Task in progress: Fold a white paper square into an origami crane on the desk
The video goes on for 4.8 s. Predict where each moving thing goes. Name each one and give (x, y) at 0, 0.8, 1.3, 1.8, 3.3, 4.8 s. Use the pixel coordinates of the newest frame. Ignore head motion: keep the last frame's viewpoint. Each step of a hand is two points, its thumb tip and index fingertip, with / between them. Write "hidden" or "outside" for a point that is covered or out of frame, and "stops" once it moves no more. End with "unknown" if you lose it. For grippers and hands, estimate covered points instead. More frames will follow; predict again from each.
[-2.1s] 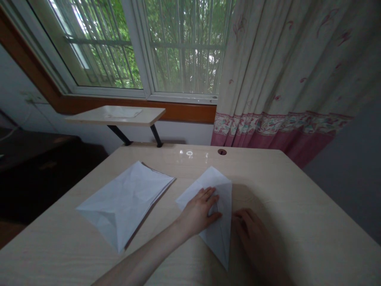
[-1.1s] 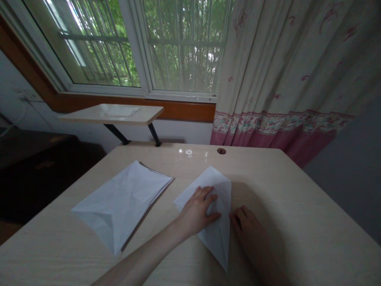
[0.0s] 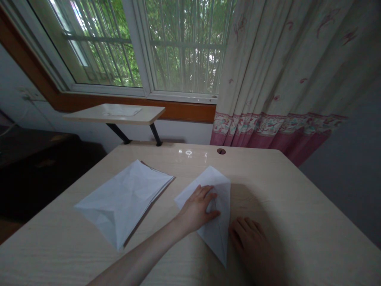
left hand: (218, 215)/(218, 197) (217, 215)/(217, 196) (217, 215)/(217, 196) (218, 215)/(218, 197) (217, 215)/(217, 197) (216, 213)/(215, 189)
right hand: (237, 228)/(231, 234) (233, 252)/(229, 257) (234, 260)/(232, 267) (234, 266)/(232, 272) (233, 219)/(233, 226) (231, 264)/(231, 272)

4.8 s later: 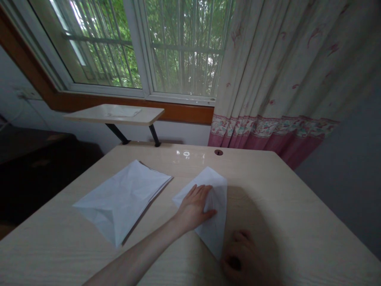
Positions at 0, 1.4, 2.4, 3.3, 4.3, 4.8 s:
white origami paper square: (208, 207) (211, 207) (214, 204) (219, 200) stops
left hand: (214, 212)/(213, 189) (216, 229)/(230, 226) (223, 242)/(224, 232) (207, 195)/(203, 208) (201, 187)/(197, 200) (199, 187)/(196, 198)
right hand: (227, 262)/(227, 269) (240, 222)/(228, 205) (240, 224)/(228, 212) (230, 231)/(221, 223) (233, 221)/(231, 230) (237, 223)/(230, 228)

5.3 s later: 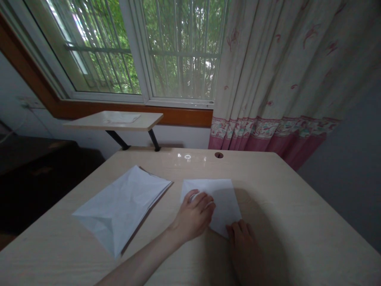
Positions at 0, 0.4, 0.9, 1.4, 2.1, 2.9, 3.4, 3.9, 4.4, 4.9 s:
left hand: (211, 212)/(217, 207) (216, 220)/(216, 213) (215, 220)/(217, 212) (214, 216)/(215, 207) (214, 217)/(216, 205) (213, 218)/(216, 204) (212, 219)/(215, 204) (213, 220)/(215, 204) (212, 219)/(215, 204) (212, 217)/(214, 216)
right hand: (233, 230)/(226, 233) (231, 228)/(227, 234) (230, 225)/(228, 230) (230, 228)/(225, 234) (229, 228)/(224, 231) (228, 223)/(226, 229) (225, 239)/(210, 228) (221, 241)/(209, 234) (227, 247)/(216, 238) (233, 251)/(218, 242)

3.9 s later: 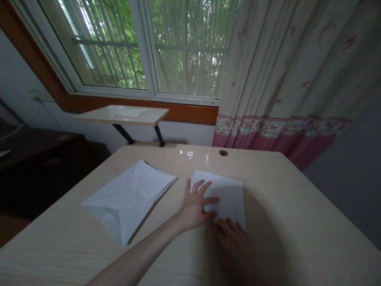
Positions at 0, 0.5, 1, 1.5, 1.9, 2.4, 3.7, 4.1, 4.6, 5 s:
left hand: (216, 216)/(219, 201) (215, 215)/(219, 200) (216, 213)/(217, 212) (217, 220)/(217, 211) (216, 213)/(217, 208) (216, 211)/(217, 206) (215, 212)/(216, 205) (215, 211)/(216, 206) (215, 212)/(214, 207) (216, 215)/(214, 208)
right hand: (224, 237)/(212, 229) (230, 242)/(219, 234) (235, 247)/(221, 238) (232, 230)/(228, 233) (224, 219)/(226, 228) (223, 218)/(220, 223) (232, 240)/(235, 248) (236, 244)/(240, 252) (244, 244)/(238, 248) (236, 233)/(236, 243)

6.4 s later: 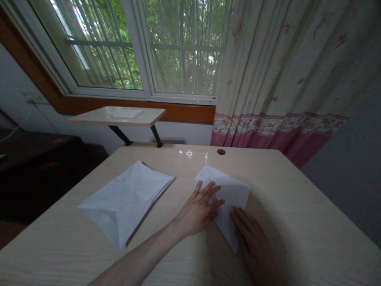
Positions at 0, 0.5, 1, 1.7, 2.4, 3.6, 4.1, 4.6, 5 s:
left hand: (216, 212)/(224, 204) (217, 214)/(212, 218) (218, 224)/(211, 214) (206, 203)/(215, 203) (203, 209)/(217, 202) (211, 230)/(216, 225) (201, 225)/(217, 221) (204, 219)/(213, 218) (206, 218)/(211, 221)
right hand: (240, 232)/(230, 216) (243, 235)/(229, 215) (241, 234)/(228, 215) (239, 238)/(225, 223) (240, 241)/(223, 225) (234, 239)/(224, 221) (243, 240)/(231, 224) (248, 209)/(251, 221) (248, 203)/(245, 207)

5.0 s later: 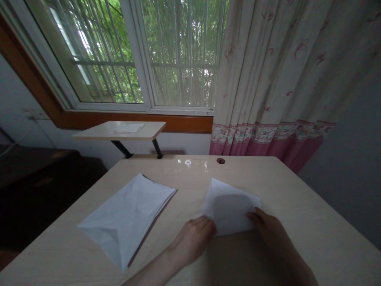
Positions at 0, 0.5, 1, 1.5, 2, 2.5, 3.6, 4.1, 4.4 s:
white origami paper square: (231, 209) (235, 215) (235, 216) (232, 215) (227, 214) (219, 217) (216, 220) stops
left hand: (210, 231)/(215, 234) (213, 229)/(214, 235) (213, 230)/(212, 236) (213, 235)/(212, 242) (215, 235)/(220, 230) (210, 234)/(219, 228) (215, 237)/(220, 225) (217, 229)/(217, 230) (218, 229)/(223, 224)
right hand: (251, 212)/(248, 216) (253, 211)/(252, 215) (258, 208)/(260, 218) (245, 249)/(237, 230) (230, 250)/(229, 228) (231, 237)/(228, 220) (239, 238)/(229, 219) (232, 237)/(228, 218) (232, 238)/(229, 218)

